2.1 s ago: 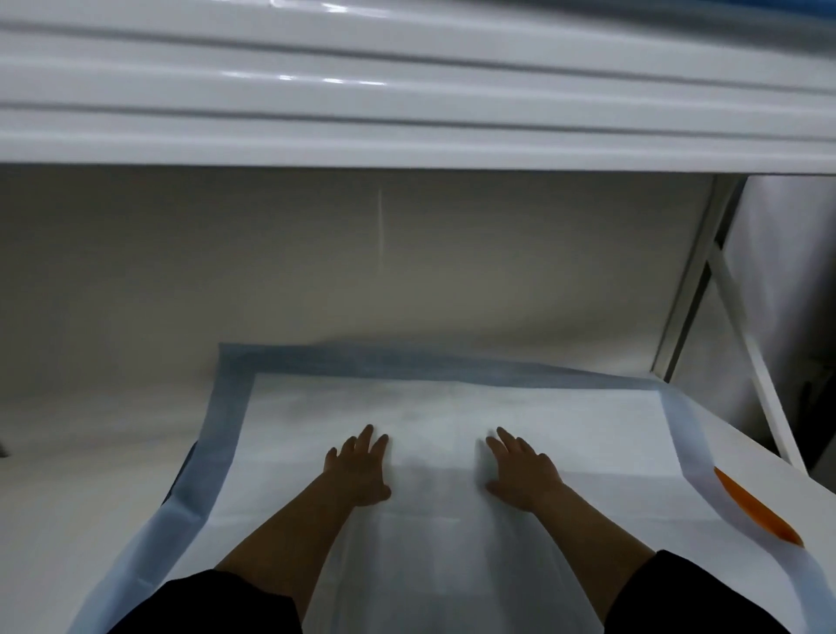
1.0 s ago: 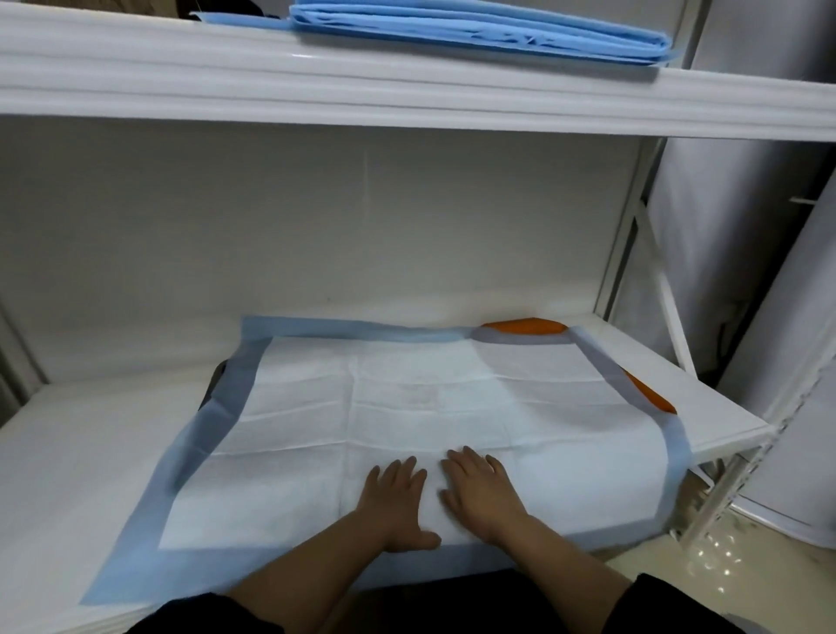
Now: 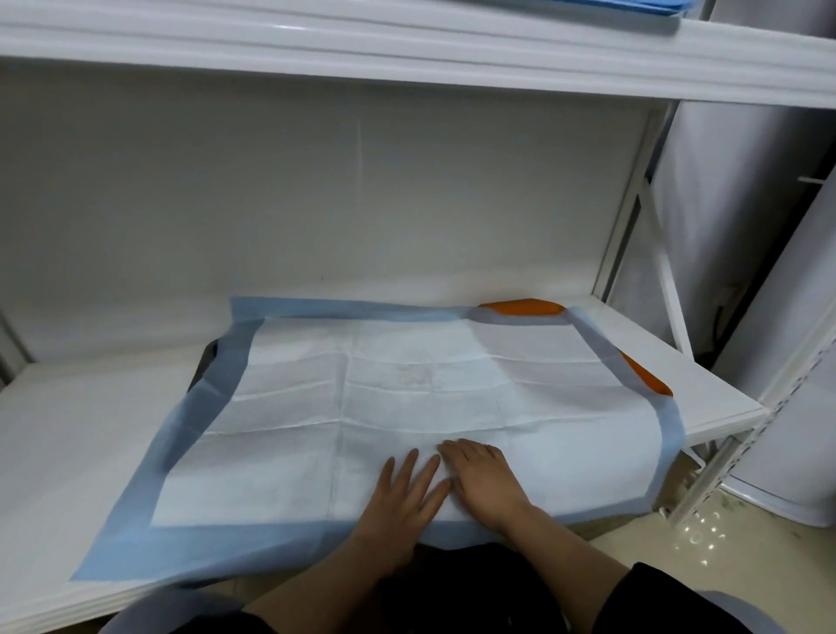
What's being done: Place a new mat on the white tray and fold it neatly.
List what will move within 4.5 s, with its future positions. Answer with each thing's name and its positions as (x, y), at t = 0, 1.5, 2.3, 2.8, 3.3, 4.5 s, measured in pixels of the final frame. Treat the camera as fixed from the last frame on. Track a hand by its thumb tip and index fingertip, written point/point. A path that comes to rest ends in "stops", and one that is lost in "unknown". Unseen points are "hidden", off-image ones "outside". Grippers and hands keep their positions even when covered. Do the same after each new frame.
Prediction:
white mat with blue border: (402, 412) (415, 378) (417, 389) (410, 407) (410, 394) (507, 400)
left hand: (410, 556)/(438, 477) (399, 427)/(417, 409) (418, 433)/(415, 426) (436, 479)/(427, 473) (394, 416)/(382, 433) (450, 337)/(464, 332)
right hand: (450, 470)/(438, 442) (456, 384)/(473, 400) (499, 436)/(500, 422) (466, 521)/(458, 484) (485, 419)/(468, 398) (589, 266)/(559, 268)

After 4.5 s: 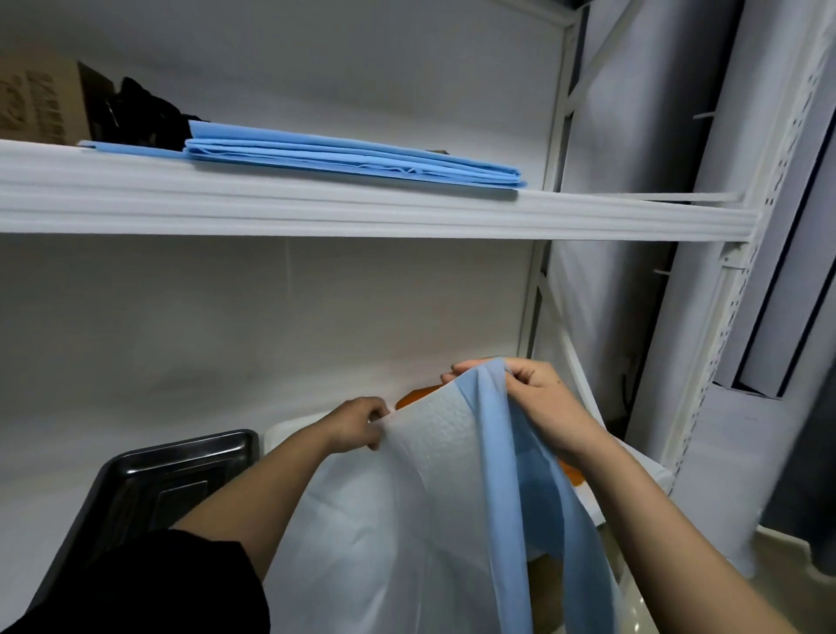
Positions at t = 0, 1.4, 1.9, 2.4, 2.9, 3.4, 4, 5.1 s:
white mat with blue border: (431, 497) (373, 482) (356, 480) (360, 485) (358, 488) (366, 486) (357, 485) (369, 490)
left hand: (375, 434)/(388, 428) (333, 360)/(328, 368) (333, 374)/(319, 379) (278, 381)/(261, 382) (226, 403)/(206, 377) (222, 392)/(233, 396) (216, 365)/(222, 378) (311, 391)/(303, 392)
right hand: (480, 369)/(456, 372) (495, 325)/(492, 306) (389, 377)/(400, 377) (423, 358)/(432, 363) (424, 353)/(435, 360) (429, 353)/(440, 360) (431, 350)/(443, 357) (422, 376)/(431, 356)

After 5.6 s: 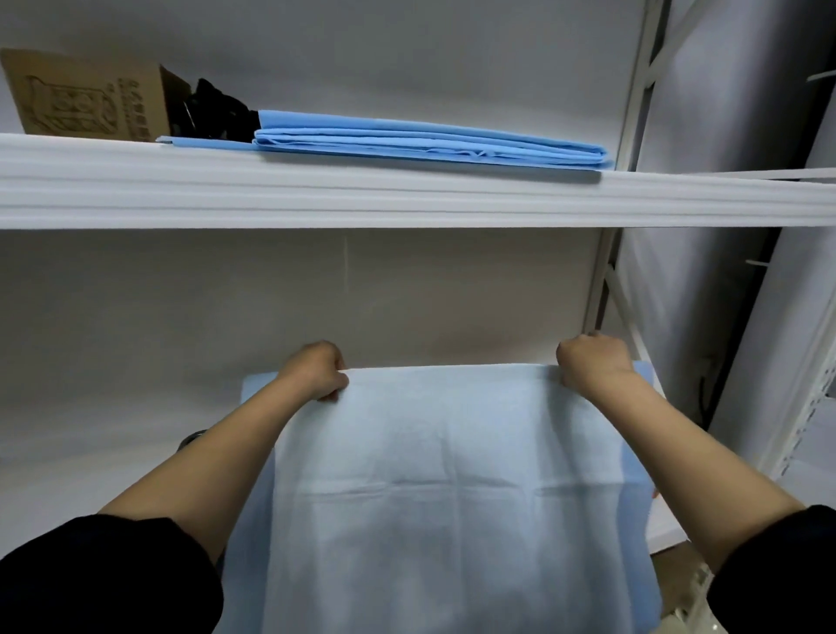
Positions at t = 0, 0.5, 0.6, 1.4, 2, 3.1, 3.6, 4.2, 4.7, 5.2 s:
white mat with blue border: (444, 497) (449, 468) (448, 467) (442, 443) (449, 470) (444, 490) (447, 481) (447, 479) (450, 473) (444, 471)
left hand: (336, 377)/(341, 383) (346, 375)/(346, 373) (351, 384)/(351, 378) (387, 423)/(385, 366) (400, 467)/(391, 436) (449, 600)/(449, 518) (423, 505)/(433, 479) (436, 560)/(455, 548) (426, 526)/(459, 502) (416, 502)/(470, 461)
right hand: (579, 364)/(570, 361) (561, 357)/(549, 353) (550, 371)/(542, 365) (486, 429)/(504, 377) (487, 454)/(496, 434) (499, 559)/(494, 566) (517, 571)/(495, 533) (538, 510)/(530, 484) (553, 532)/(566, 542) (546, 526)/(553, 552)

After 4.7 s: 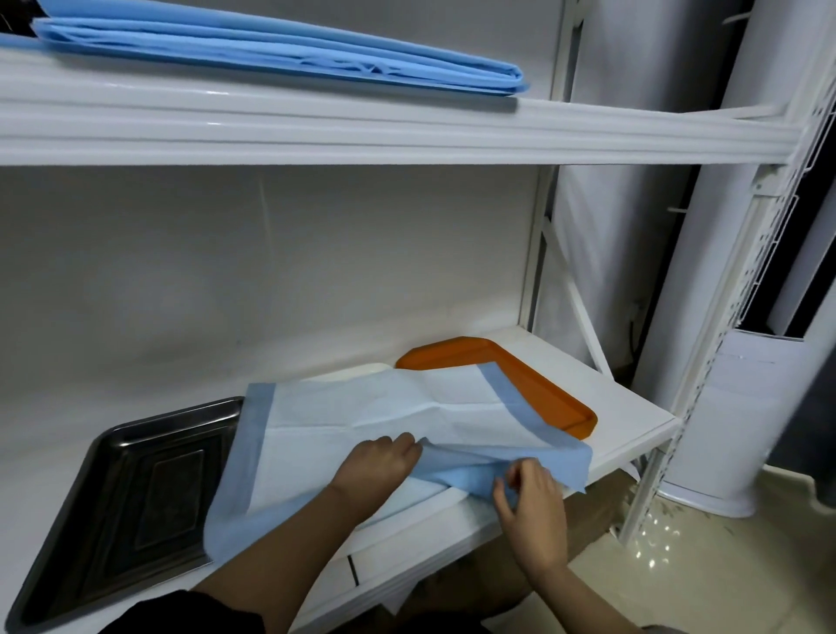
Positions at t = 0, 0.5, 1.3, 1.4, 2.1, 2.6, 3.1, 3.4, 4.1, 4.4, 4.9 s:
white mat with blue border: (392, 438) (386, 436) (390, 431) (386, 429) (394, 432) (390, 433) (397, 440) (397, 438) (394, 454) stops
left hand: (371, 492)/(403, 465) (358, 471)/(411, 423) (350, 477)/(399, 413) (350, 480)/(398, 413) (360, 462)/(408, 418) (361, 474)/(413, 418) (319, 508)/(369, 473) (280, 479)/(306, 471) (271, 485)/(293, 452) (231, 588)/(264, 522) (235, 496)/(220, 459)
right hand: (495, 481)/(507, 489) (489, 476)/(497, 499) (460, 465)/(464, 467) (457, 457)/(465, 477) (401, 479)/(422, 467) (398, 446)/(397, 448) (395, 467)/(395, 467) (334, 485)/(346, 478) (301, 502)/(294, 502) (263, 556)/(235, 594) (241, 525)/(248, 492)

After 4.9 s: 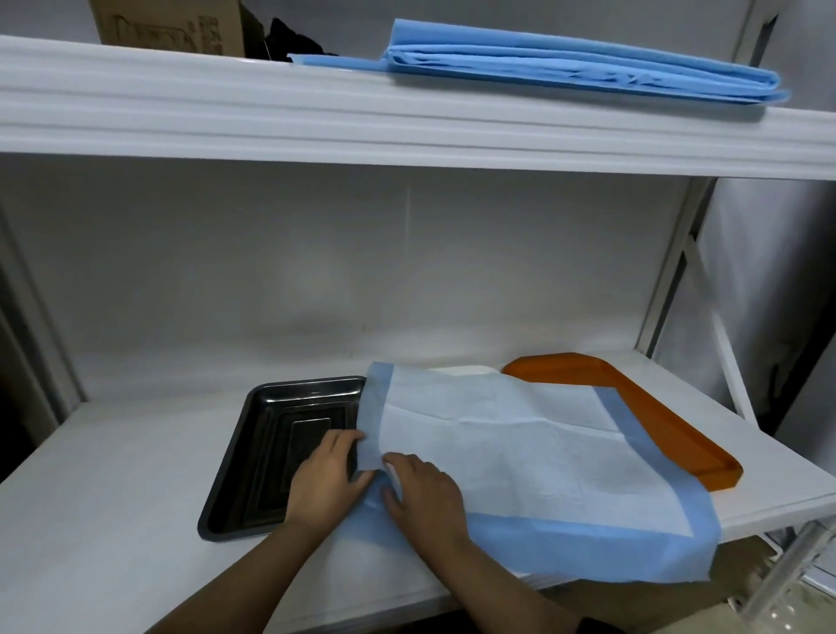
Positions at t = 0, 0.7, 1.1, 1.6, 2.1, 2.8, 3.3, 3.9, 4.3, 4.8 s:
white mat with blue border: (522, 464) (527, 452) (537, 449) (516, 461) (514, 464) (509, 462) stops
left hand: (374, 465)/(362, 429) (369, 454)/(367, 468) (393, 418)/(406, 410) (338, 447)/(347, 466) (359, 475)/(353, 484) (481, 477)/(466, 429) (599, 586)/(603, 496) (641, 588)/(637, 528) (632, 493)/(634, 490) (652, 549)/(652, 513)
right hand: (381, 492)/(386, 464) (493, 407)/(484, 432) (502, 407)/(497, 414) (376, 493)/(384, 490) (373, 507)/(373, 499) (562, 480)/(564, 458) (690, 539)/(729, 536) (717, 497)/(711, 510) (769, 530)/(740, 526) (735, 560)/(721, 561)

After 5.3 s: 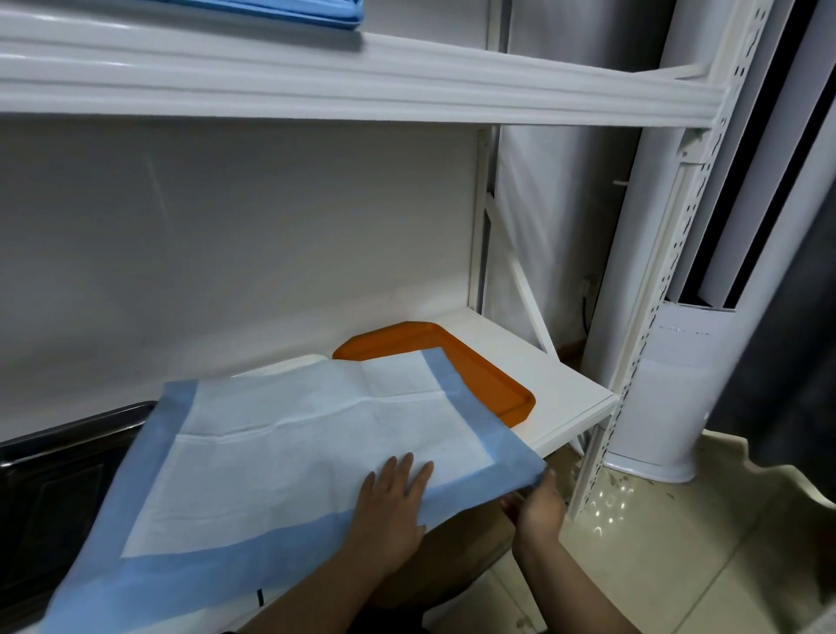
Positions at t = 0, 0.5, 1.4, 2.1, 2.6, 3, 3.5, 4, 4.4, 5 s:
white mat with blue border: (303, 464) (307, 464) (301, 472) (256, 469) (219, 497) (216, 509) (215, 507) (228, 501) (237, 500) (249, 487)
left hand: (426, 513)/(429, 455) (418, 533)/(420, 465) (419, 529)/(416, 483) (279, 353)/(300, 381) (144, 507)/(161, 495) (120, 535)/(115, 539) (135, 528)/(115, 516) (157, 526)/(119, 496) (148, 512)/(131, 526) (159, 500)/(156, 503)
right hand: (549, 468)/(526, 467) (498, 463)/(495, 467) (501, 420)/(499, 423) (288, 425)/(269, 392) (227, 606)/(197, 574) outside/(236, 607) (205, 569)/(234, 539) (274, 519)/(307, 484) (317, 478)/(344, 448) (327, 473)/(332, 470)

